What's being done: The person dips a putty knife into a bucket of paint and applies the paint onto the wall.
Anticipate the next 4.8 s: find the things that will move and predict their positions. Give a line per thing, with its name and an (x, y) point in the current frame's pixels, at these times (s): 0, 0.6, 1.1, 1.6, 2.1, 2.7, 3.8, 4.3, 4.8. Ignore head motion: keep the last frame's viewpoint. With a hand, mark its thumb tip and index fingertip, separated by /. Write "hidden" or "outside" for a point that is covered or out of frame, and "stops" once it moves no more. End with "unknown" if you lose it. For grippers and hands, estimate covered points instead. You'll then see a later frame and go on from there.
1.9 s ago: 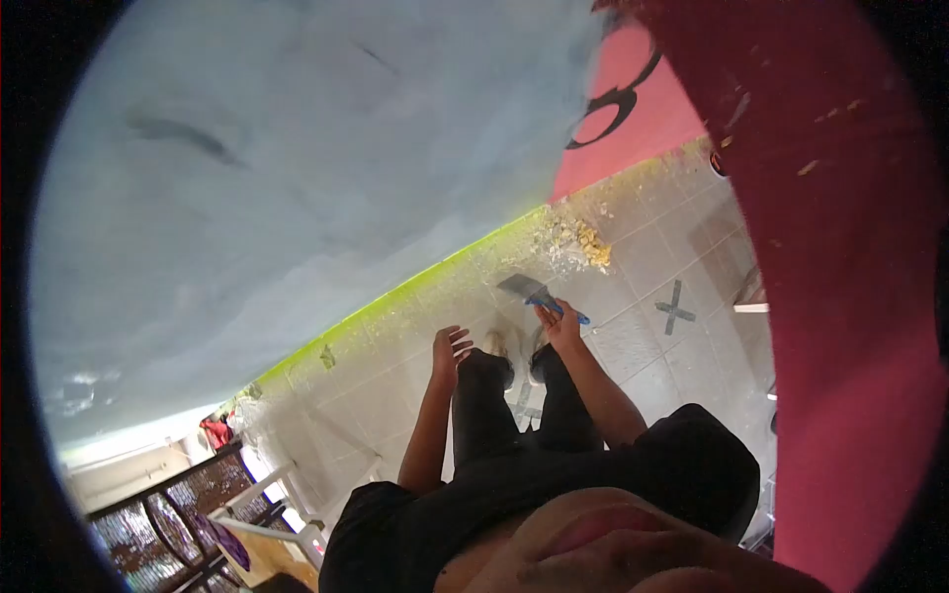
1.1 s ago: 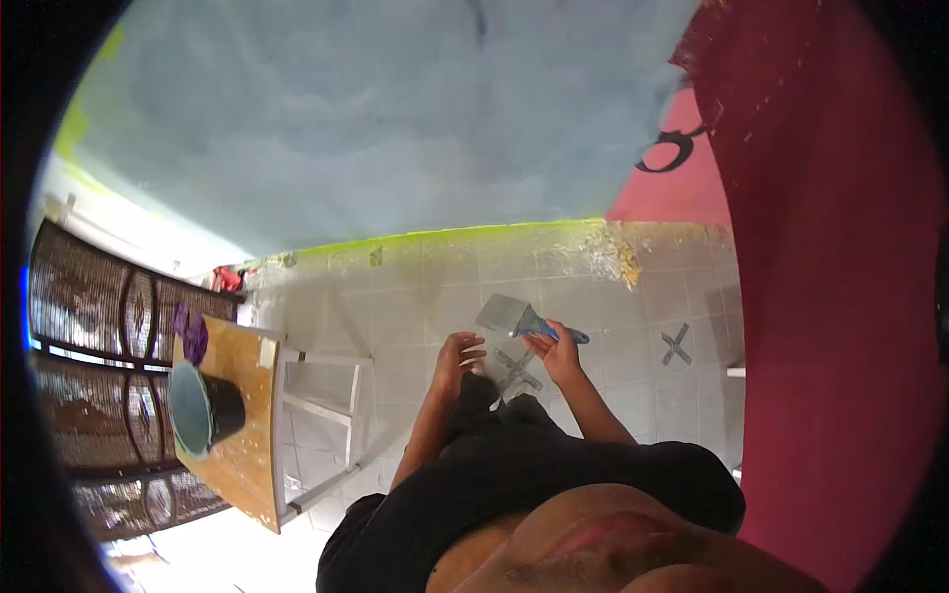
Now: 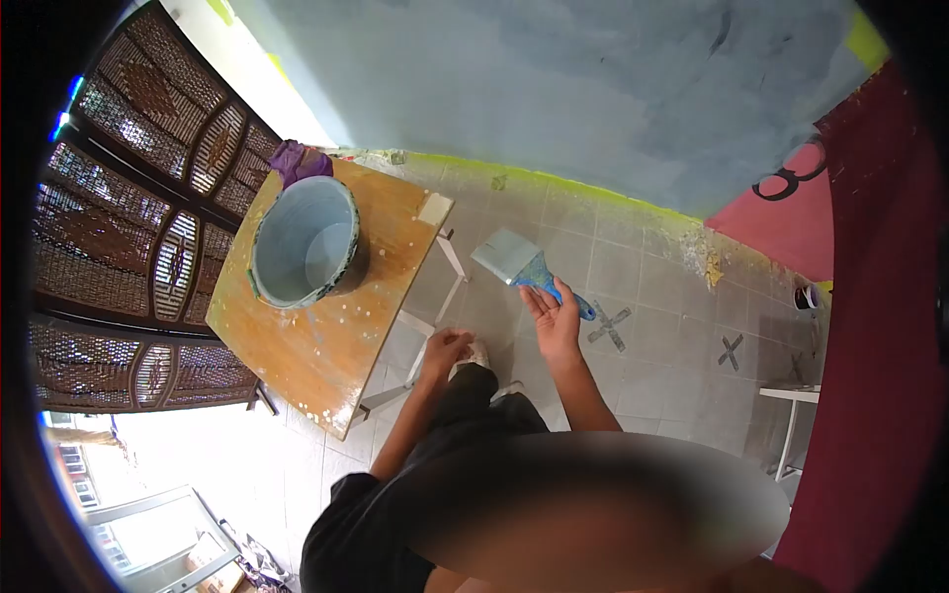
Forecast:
wide paintbrush with blue handle: (534, 273) (417, 274) (302, 237) (295, 238) (286, 241) (315, 231) (314, 234) (286, 238) (297, 261)
left hand: (470, 334)/(469, 337) (381, 344)/(388, 346) (323, 298)/(336, 303) (311, 294)/(336, 297) stops
right hand: (559, 278)/(541, 276) (442, 278)/(434, 267) (301, 232)/(306, 226) (295, 234)/(292, 232) (291, 241)/(287, 241) (316, 235)/(312, 238) (310, 230)/(307, 232) (297, 242)/(292, 242) (304, 264)/(300, 267)

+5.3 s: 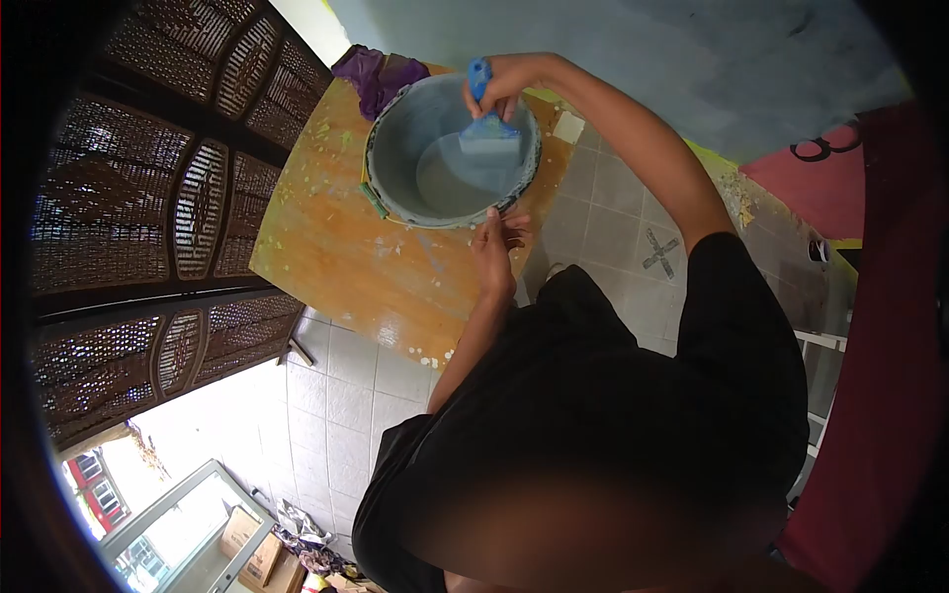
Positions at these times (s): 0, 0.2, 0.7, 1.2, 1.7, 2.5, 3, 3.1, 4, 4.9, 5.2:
wide paintbrush with blue handle: (486, 123) (524, 112) (558, 78) (689, 52) (724, 57) (685, 24) (668, 14) (665, 15) (649, 3) outside outside
left hand: (490, 211)/(516, 211) (492, 209)/(516, 208) (500, 207)/(533, 210) (622, 118)/(636, 135) (644, 68)/(654, 86) outside/(620, 7) outside outside outside stops
right hand: (480, 117)/(480, 117) (511, 88)/(512, 89) (550, 59)/(552, 64) (709, 66)/(705, 59) (737, 71)/(727, 63) (691, 29)/(688, 30) (675, 19)/(672, 20) (672, 20)/(670, 22) (652, 4)/(654, 10) outside outside

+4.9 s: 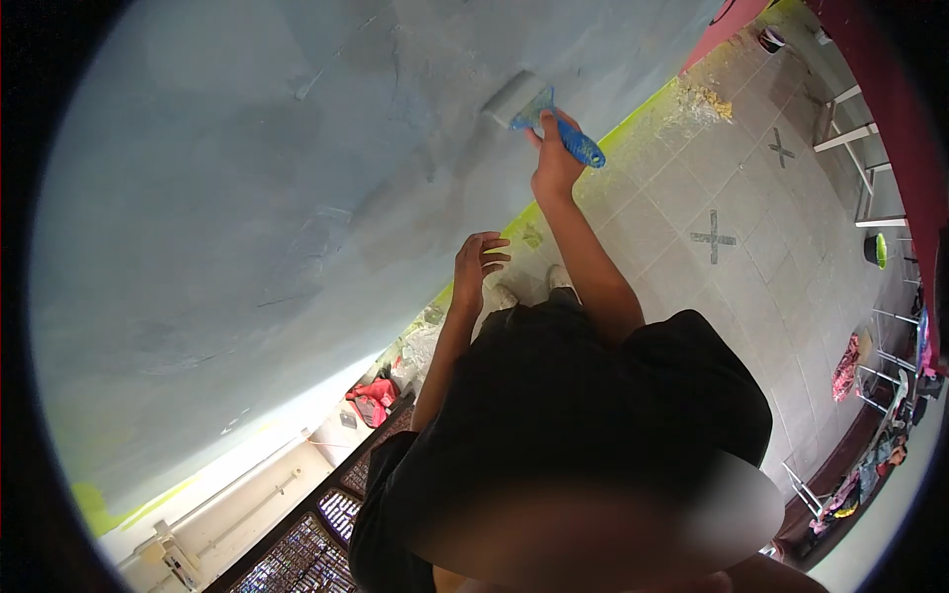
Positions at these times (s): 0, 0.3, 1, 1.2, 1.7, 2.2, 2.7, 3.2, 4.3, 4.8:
wide paintbrush with blue handle: (538, 113) (566, 80) (581, 124) (574, 112) (614, 69) (600, 95) (647, 55) (617, 56) (569, 30) (548, 69)
left hand: (478, 237)/(497, 237) (478, 236)/(496, 236) (491, 234)/(509, 237) (494, 232)/(511, 234) (500, 228)/(516, 229) (506, 227)/(522, 228) (515, 217)/(532, 220) (514, 219)/(529, 220) (513, 210)/(531, 211) (490, 226)/(508, 224)
right hand: (548, 114)/(553, 109) (584, 88)/(588, 81) (588, 126)/(592, 124) (581, 112)/(586, 111) (630, 73)/(631, 72) (608, 94)/(611, 93) (660, 59)/(658, 57) (624, 54)/(627, 54) (591, 33)/(593, 30) (574, 67)/(573, 66)

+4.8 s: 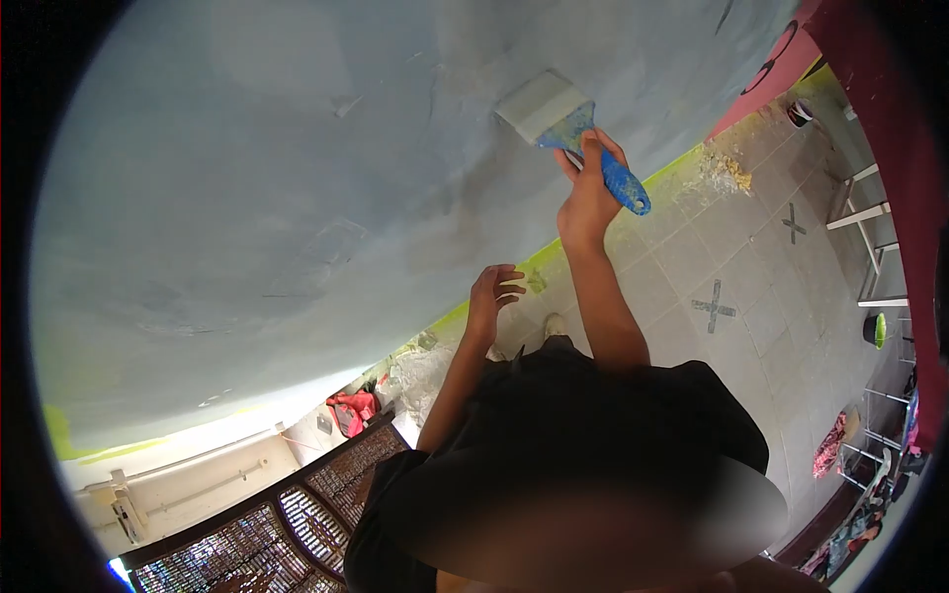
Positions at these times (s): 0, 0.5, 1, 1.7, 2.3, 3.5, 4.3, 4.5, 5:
wide paintbrush with blue handle: (569, 130) outside (561, 30) (564, 192) (501, 192) (470, 238) (506, 256) (506, 244) (519, 250)
left hand: (494, 268)/(511, 269) (463, 275)/(483, 274) (449, 281)/(469, 279) (435, 286)/(456, 286) (420, 289)/(442, 288) (404, 305)/(425, 306) (400, 317)/(421, 317) (411, 320)/(431, 319) (424, 329)/(444, 328)
right hand: (593, 133)/(593, 131) outside (588, 28)/(592, 25) (581, 198)/(579, 191) (511, 195)/(513, 188) (481, 250)/(488, 234) (512, 257)/(516, 248) (512, 240)/(517, 234) (527, 248)/(529, 241)

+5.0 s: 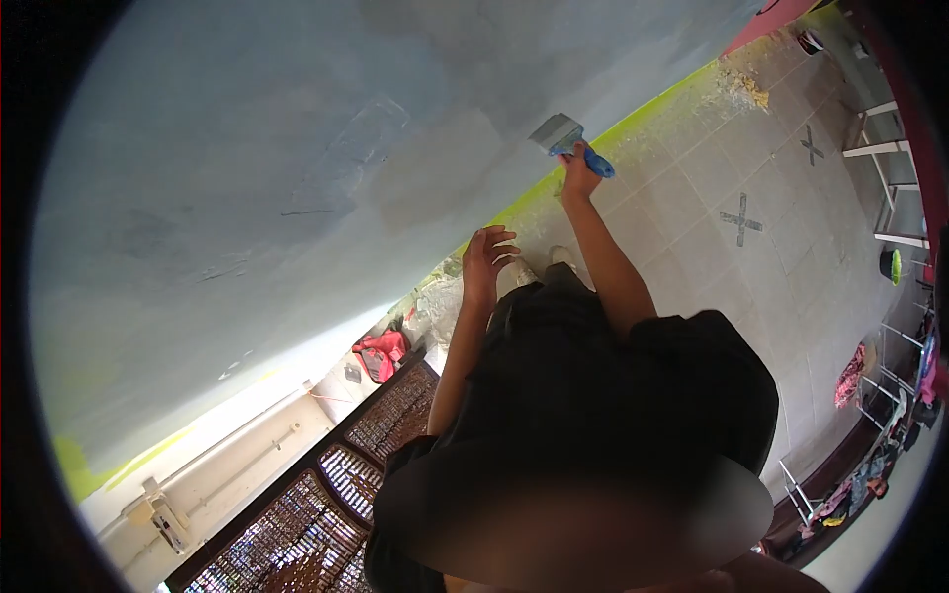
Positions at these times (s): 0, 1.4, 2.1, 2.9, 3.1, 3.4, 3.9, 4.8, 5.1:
wide paintbrush with blue handle: (569, 144) (515, 173) (502, 164) (446, 168) (442, 175) (480, 200) (476, 211) (479, 176) (466, 185)
left hand: (481, 231)/(501, 229) (438, 254)/(459, 250) (428, 260)/(449, 254) (421, 262)/(441, 255) (417, 263)/(437, 257) (410, 267)/(430, 260) (398, 269)/(418, 265) (392, 281)/(413, 276) (401, 277)/(421, 271)
right hand: (579, 140)/(578, 135) (523, 170)/(525, 165) (511, 158)/(514, 152) (455, 169)/(460, 155) (458, 183)/(463, 161) (487, 196)/(491, 187) (484, 215)/(490, 202) (484, 171)/(488, 165) (480, 191)/(485, 174)

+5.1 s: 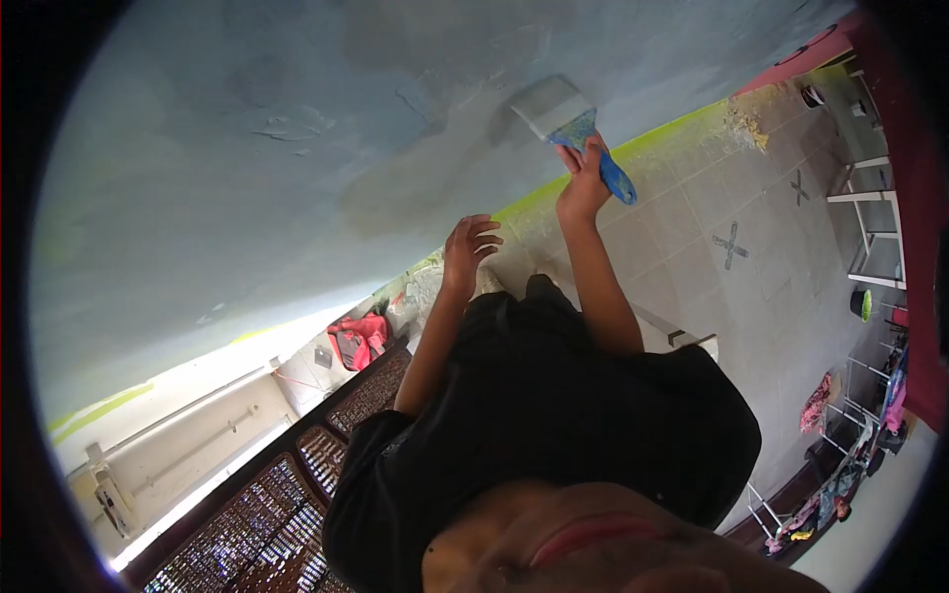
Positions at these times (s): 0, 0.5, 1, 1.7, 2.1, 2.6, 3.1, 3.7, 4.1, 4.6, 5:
wide paintbrush with blue handle: (574, 133) (543, 118) (520, 121) (509, 128) (509, 157) (518, 182) (529, 188) (532, 189) (513, 165) (498, 172) (482, 183)
left hand: (468, 220)/(487, 219) (464, 222)/(484, 220) (459, 225)/(480, 222) (454, 228)/(475, 224) (453, 228)/(472, 223) (434, 225)/(453, 220) (403, 221)/(424, 219) (411, 231)/(432, 230) (413, 243)/(434, 242) stops
right hand: (592, 141)/(590, 130) (562, 121)/(559, 110) (539, 121)/(536, 111) (530, 134)/(526, 120) (524, 159)/(524, 148) (529, 175)/(528, 168) (541, 192)/(547, 180) (543, 191)/(546, 182) (524, 165)/(525, 158) (509, 173)/(510, 164) (492, 184)/(496, 176)

